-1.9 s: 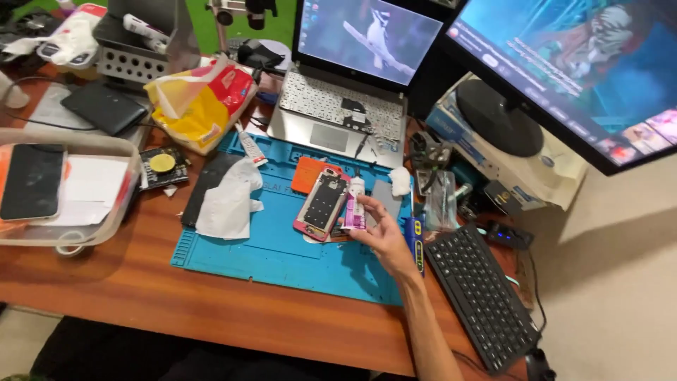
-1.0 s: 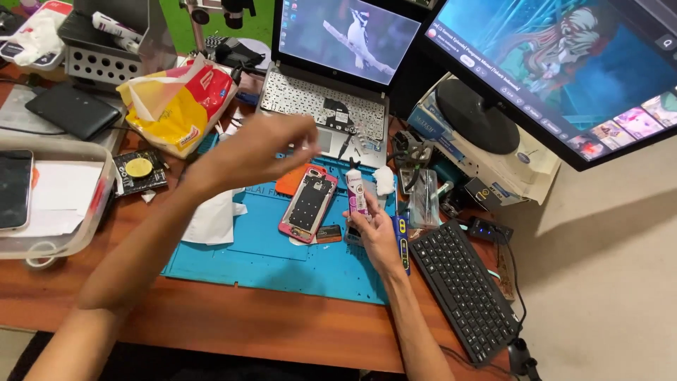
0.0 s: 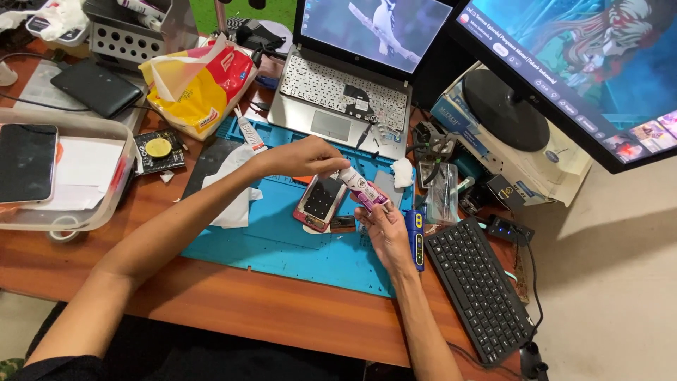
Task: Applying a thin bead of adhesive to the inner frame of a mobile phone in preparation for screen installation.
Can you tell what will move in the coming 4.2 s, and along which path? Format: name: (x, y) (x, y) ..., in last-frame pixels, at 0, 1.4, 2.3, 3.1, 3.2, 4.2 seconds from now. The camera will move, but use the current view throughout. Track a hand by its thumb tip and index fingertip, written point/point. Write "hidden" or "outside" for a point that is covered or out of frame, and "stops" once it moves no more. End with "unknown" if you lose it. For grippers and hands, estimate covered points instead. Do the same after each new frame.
white and purple glue tube: (363, 188) (372, 189) (368, 214) (362, 216) (361, 216) (364, 223)
precision screwdriver: (364, 134) (364, 134) (364, 134) (365, 129) (364, 130) (359, 150)
left hand: (346, 163)/(341, 171) (290, 156)/(293, 146) (319, 146)/(320, 140) (370, 135)/(368, 136) (370, 134)/(367, 135) (360, 152)/(363, 144)
right hand: (374, 205)/(372, 185) (385, 199)/(380, 189) (356, 213)/(359, 207) (350, 214)/(370, 205) (350, 213)/(370, 205) (352, 162)/(353, 159)

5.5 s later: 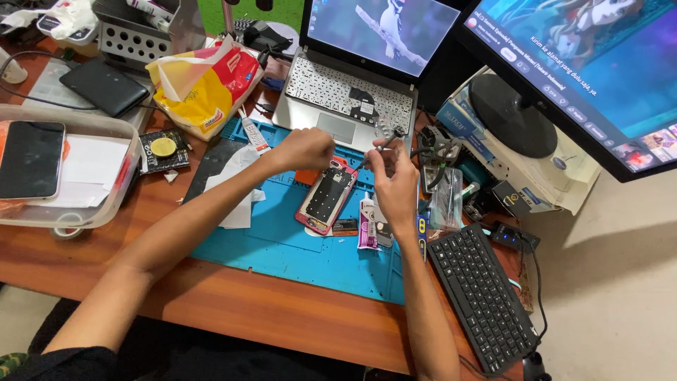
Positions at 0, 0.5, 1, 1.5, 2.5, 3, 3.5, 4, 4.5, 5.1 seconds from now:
pink phone frame: (327, 197) (327, 197) (327, 197) (327, 197) (327, 197) (328, 198) (326, 198) (345, 151) (336, 135) (349, 158)
precision screwdriver: (380, 148) (395, 143) (397, 142) (402, 142) (410, 142) (408, 143) (410, 143) (417, 141) (393, 143) (399, 144)
left hand: (325, 160)/(326, 156) (358, 150)/(359, 157) (360, 143)/(361, 152) (361, 143)/(363, 153) (334, 184)/(341, 154) (339, 197)/(350, 164) (329, 194)/(354, 162) (350, 136)/(350, 135) (327, 101)/(359, 123) (335, 113)/(382, 147)
right hand: (370, 151)/(372, 144) (395, 141)/(394, 134) (398, 142)/(397, 135) (403, 141)/(404, 134) (409, 140)/(410, 136) (403, 140)/(405, 135) (411, 138)/(410, 133) (418, 139)/(419, 131) (390, 146)/(418, 122) (393, 148)/(431, 134)

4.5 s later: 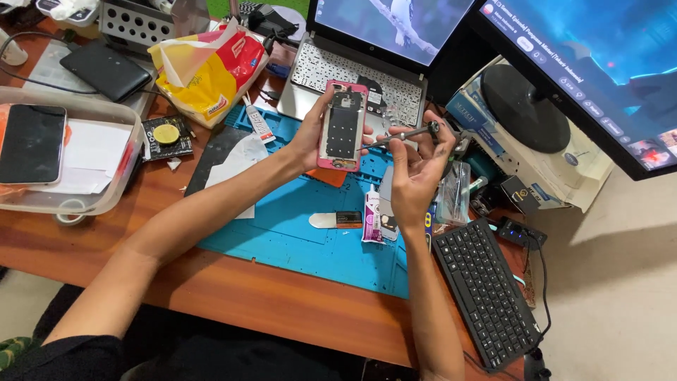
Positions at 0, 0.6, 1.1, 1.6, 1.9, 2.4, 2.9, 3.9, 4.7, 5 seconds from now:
pink phone frame: (343, 126) (355, 151) (361, 163) (363, 170) (364, 173) (362, 173) (363, 181) (340, 143) (330, 138) (330, 138)
precision screwdriver: (402, 135) (408, 137) (417, 136) (420, 134) (416, 134) (410, 136) (410, 147) (404, 128) (379, 132) (380, 133)
left hand: (334, 90)/(366, 114) (342, 103)/(389, 139) (352, 118)/(395, 159) (356, 125)/(397, 165) (361, 129)/(401, 170) (360, 128)/(399, 171) (368, 137)/(395, 183) (345, 149)/(360, 137) (336, 141)/(352, 139) (337, 142)/(351, 138)
right hand: (399, 139)/(429, 115) (402, 141)/(442, 127) (414, 140)/(451, 130) (418, 139)/(452, 128) (412, 140)/(444, 129) (408, 141)/(436, 129) (408, 141)/(426, 137) (416, 122)/(429, 122) (389, 125)/(393, 124) (387, 125)/(392, 125)

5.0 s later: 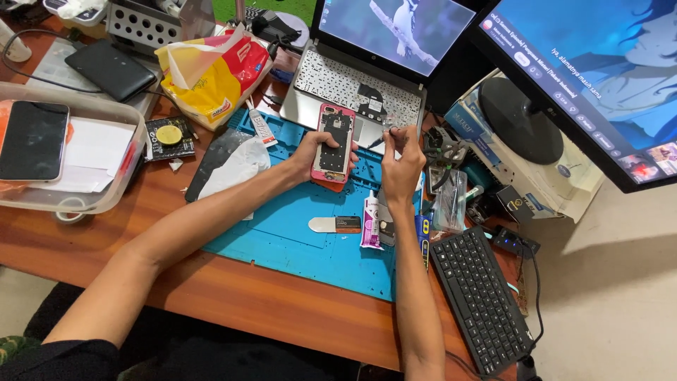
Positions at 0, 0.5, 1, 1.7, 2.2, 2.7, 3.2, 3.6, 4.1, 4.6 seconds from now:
white and purple glue tube: (371, 222) (371, 222) (371, 222) (370, 222) (385, 203) (412, 183) (398, 184) (393, 188) (385, 192) (395, 189)
pink phone frame: (333, 144) (334, 144) (333, 145) (336, 146) (334, 147) (334, 146) (341, 162) (344, 167) (347, 168) (349, 180)
left hand: (338, 148)/(352, 144) (339, 148)/(353, 145) (339, 150)/(352, 146) (339, 152)/(353, 147) (339, 153)/(352, 146) (339, 151)/(349, 145) (337, 126)/(367, 157) (343, 134)/(370, 162) (345, 137)/(370, 169) (353, 145)/(375, 179)
right hand: (388, 133)/(393, 133) (386, 134)/(390, 135) (389, 150)/(389, 132) (373, 254)/(376, 243) (401, 214)/(398, 211) (419, 204)/(425, 210) (397, 207)/(410, 179) (407, 207)/(397, 187) (404, 207)/(391, 188) (403, 203)/(401, 186)

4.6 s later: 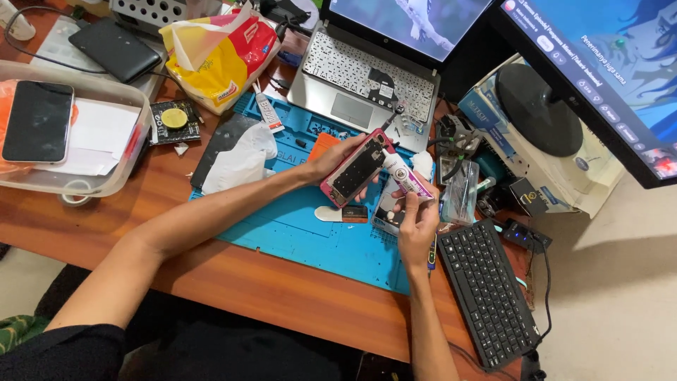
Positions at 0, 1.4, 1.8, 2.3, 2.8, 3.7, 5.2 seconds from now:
white and purple glue tube: (406, 178) (409, 177) (409, 178) (424, 175) (416, 177) (427, 176) (433, 177)
left hand: (362, 132)/(384, 168) (373, 145)/(385, 178) (371, 146)/(386, 176) (370, 167)/(385, 150) (378, 160)/(386, 151) (389, 161)/(388, 157) (375, 152)/(383, 133)
right hand: (413, 193)/(411, 175) (415, 192)/(418, 174) (415, 192)/(418, 173) (436, 192)/(430, 175) (430, 191)/(423, 178) (439, 192)/(431, 176) (448, 194)/(438, 177)

